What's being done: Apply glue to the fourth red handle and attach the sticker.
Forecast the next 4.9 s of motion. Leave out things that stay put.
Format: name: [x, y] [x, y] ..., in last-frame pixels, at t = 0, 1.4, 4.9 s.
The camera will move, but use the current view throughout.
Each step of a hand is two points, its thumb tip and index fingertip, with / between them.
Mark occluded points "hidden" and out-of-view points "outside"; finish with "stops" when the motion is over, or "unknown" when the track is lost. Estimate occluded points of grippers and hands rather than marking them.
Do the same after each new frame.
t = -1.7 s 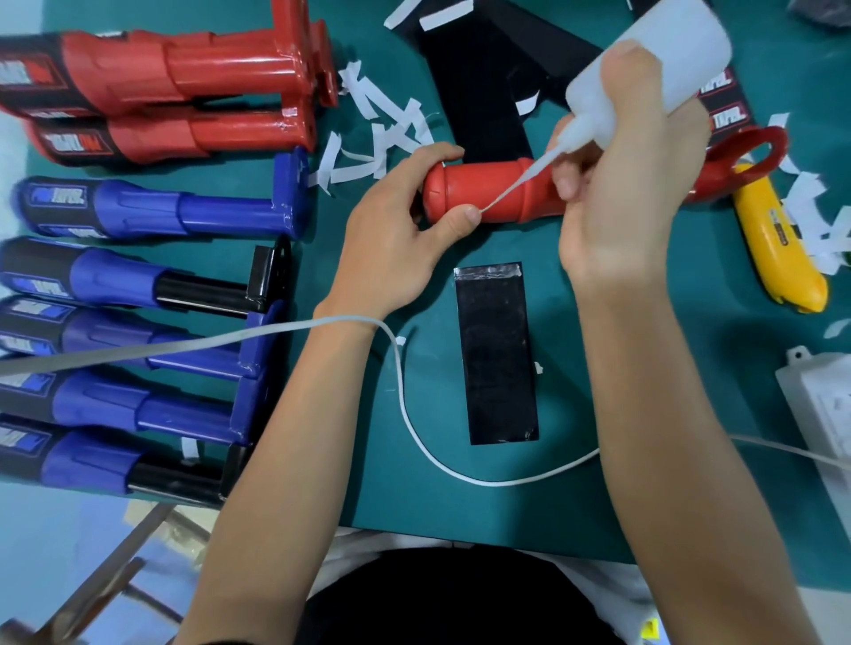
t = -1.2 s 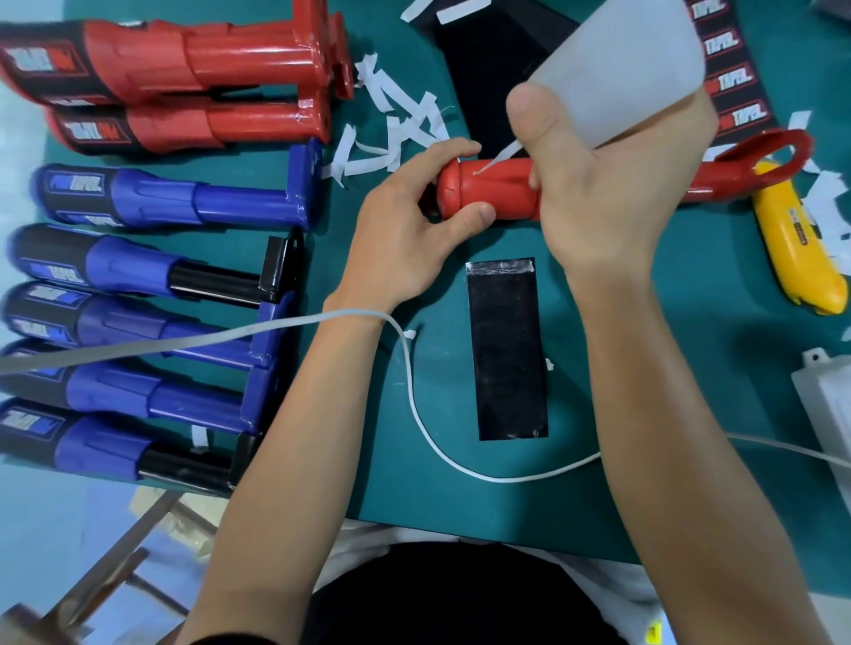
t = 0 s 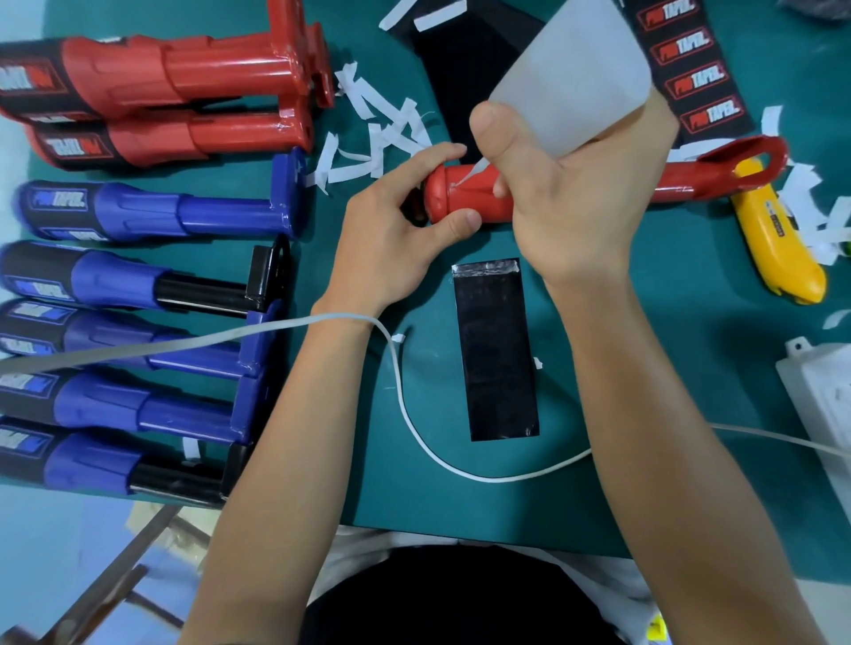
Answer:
red plastic handle: [505, 194] [505, 196] [549, 190]

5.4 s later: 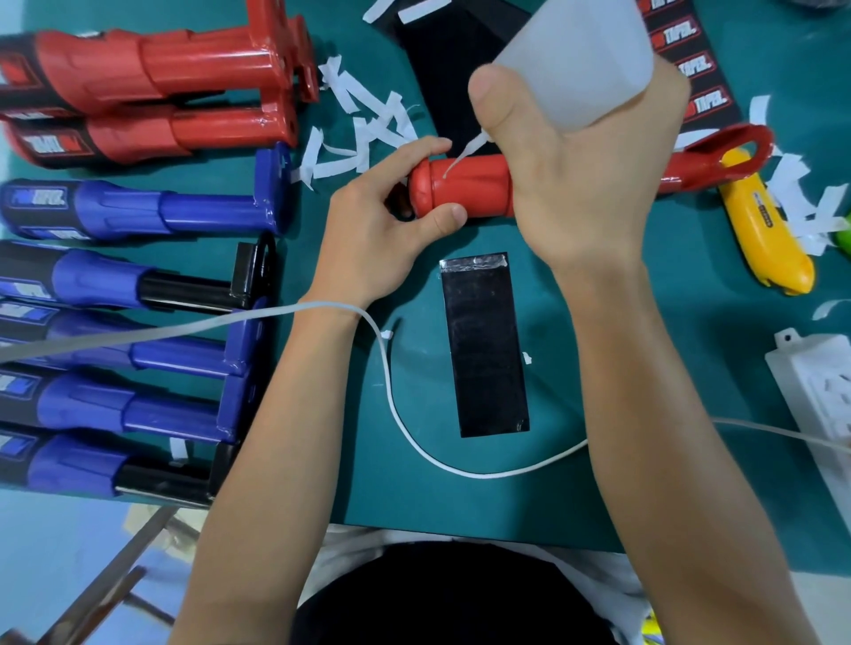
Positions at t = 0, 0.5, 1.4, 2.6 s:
red plastic handle: [503, 186] [492, 188] [485, 190] [498, 187]
white glue bottle: hidden [553, 71] [538, 80] [556, 71]

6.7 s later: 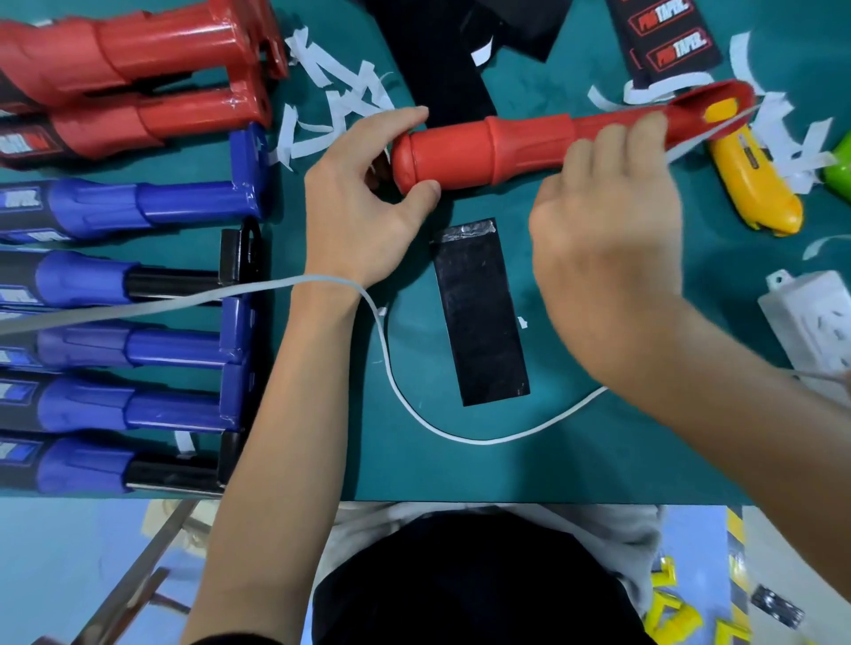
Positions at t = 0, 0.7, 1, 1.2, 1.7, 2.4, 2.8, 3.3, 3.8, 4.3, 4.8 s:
red plastic handle: [552, 141] [553, 139] [554, 136] [552, 136] [554, 136] [557, 136] [559, 136] [561, 134] [556, 134] [559, 132] [581, 130]
white glue bottle: [672, 154] [595, 204] stops
black ProTaper sticker: [480, 313] [459, 268] [465, 256] [462, 252] [454, 242] [456, 238] [458, 238] [460, 237] [460, 238] [457, 238] [444, 237]
left hand: [427, 191]/[421, 117] [417, 187]/[427, 123] [390, 206]/[421, 121] [380, 215]/[417, 116] [398, 196]/[420, 125] [409, 174]/[424, 122] [396, 176]/[425, 118] [405, 134]/[431, 115] [408, 138]/[427, 118] stops
right hand: [580, 194]/[603, 176] [459, 288]/[482, 295] [500, 247]/[505, 263] [480, 234]/[477, 240] [479, 212]/[471, 223] [484, 209]/[470, 223] [487, 211]/[475, 225] [485, 208]/[470, 213] [501, 201]/[501, 202] [493, 202]/[513, 196] [472, 143]/[496, 87]

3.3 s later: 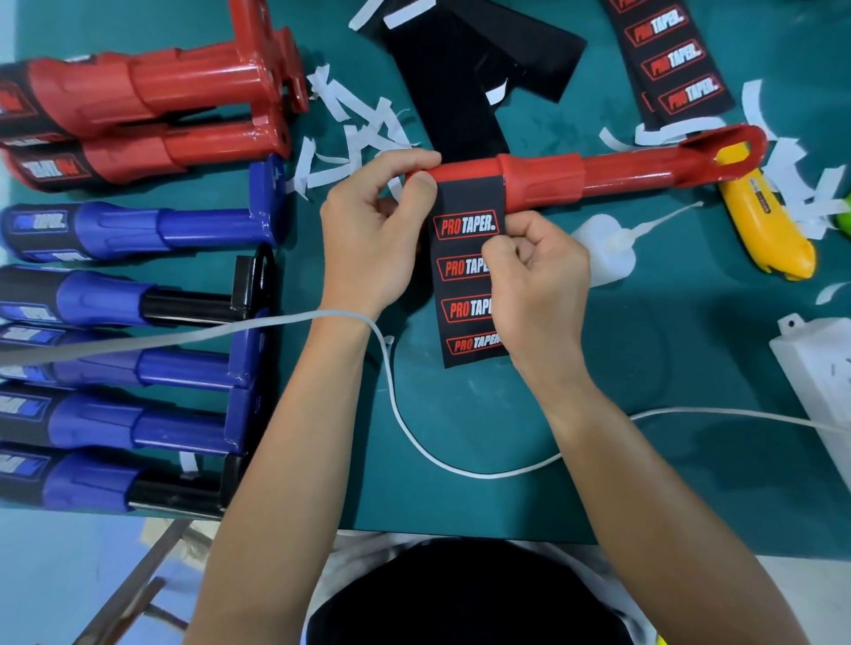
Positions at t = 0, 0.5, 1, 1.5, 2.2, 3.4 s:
red plastic handle: [572, 177] [567, 176] [570, 175] [592, 174] [603, 183] [600, 186]
left hand: [419, 171]/[445, 155] [422, 175]/[441, 157] [425, 175]/[441, 160] [423, 177]/[444, 158] [433, 179]/[442, 165] [419, 201]/[435, 156]
right hand: [495, 243]/[481, 247] [511, 237]/[511, 239] [503, 238]/[523, 234] [484, 183]/[509, 130] [519, 174]/[508, 128] [507, 183]/[509, 138]

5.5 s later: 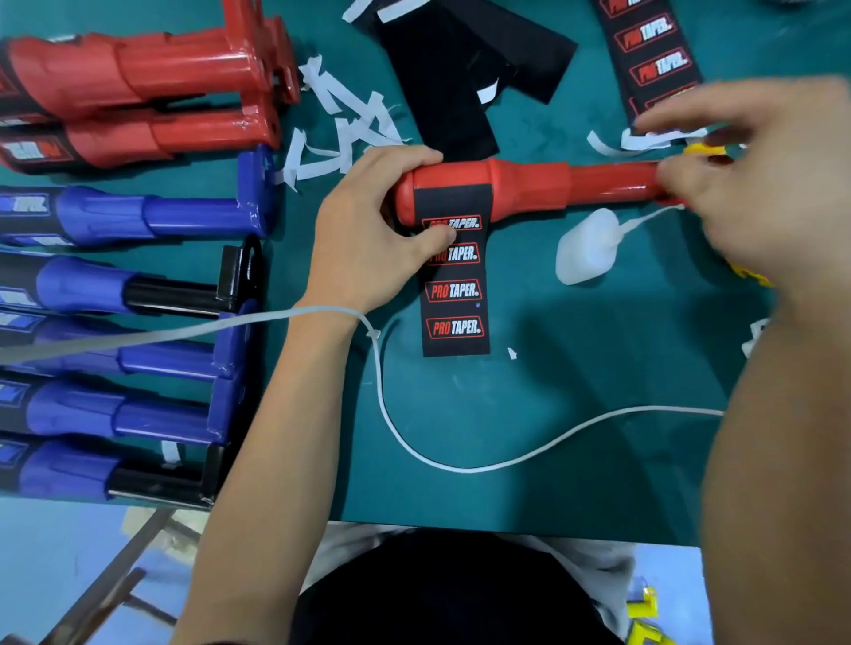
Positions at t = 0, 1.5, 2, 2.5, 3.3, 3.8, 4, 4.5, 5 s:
red plastic handle: [558, 186] [485, 206] [516, 215] [488, 227] [438, 234] [451, 244] [470, 242] [488, 235] [492, 292]
white glue bottle: [589, 246] [589, 246] [589, 246] [599, 238] [617, 224] [624, 146] stops
black ProTaper sticker: [455, 271] [385, 127] [427, 138] [419, 115] [448, 114] [474, 132] [515, 132] [563, 139] [586, 274]
left hand: [448, 236]/[438, 162] [381, 152]/[379, 136] [400, 162]/[405, 164] [429, 149]/[479, 182] [422, 152]/[437, 157] [444, 170]/[461, 168] [474, 178]/[484, 157] [509, 182]/[523, 142] [486, 242]/[483, 260]
right hand: [682, 142]/[660, 102] [488, 297]/[483, 199] [539, 249]/[503, 252] [496, 248]/[442, 272] [582, 247]/[599, 195] [618, 188]/[693, 139] [550, 174]/[602, 184] [576, 222]/[587, 183] [572, 308]/[590, 235]

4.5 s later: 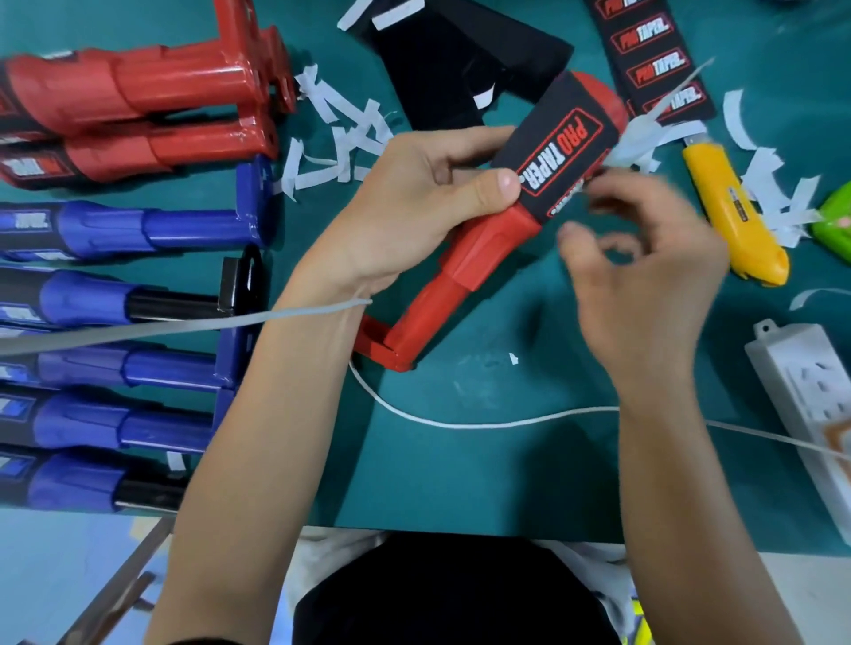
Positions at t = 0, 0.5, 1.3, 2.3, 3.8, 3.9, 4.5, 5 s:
red plastic handle: [485, 242] [490, 300] [494, 254] [482, 256] [479, 264] stops
black ProTaper sticker: [558, 146] [584, 281] [595, 259] [526, 251] [539, 264] [539, 261] [529, 252] [532, 251]
left hand: [505, 190]/[519, 149] [484, 249]/[481, 267] [366, 304]/[344, 126] [533, 286]/[523, 217] [530, 265]/[528, 231] [528, 263]/[525, 230] [531, 265]/[519, 218] [533, 260]/[522, 220]
right hand: [573, 228]/[584, 189] [570, 315]/[587, 241] [566, 307]/[613, 227] [533, 268]/[542, 271] [569, 259]/[576, 246] [538, 278]/[565, 243] [553, 261]/[562, 259] [559, 256]/[563, 262]

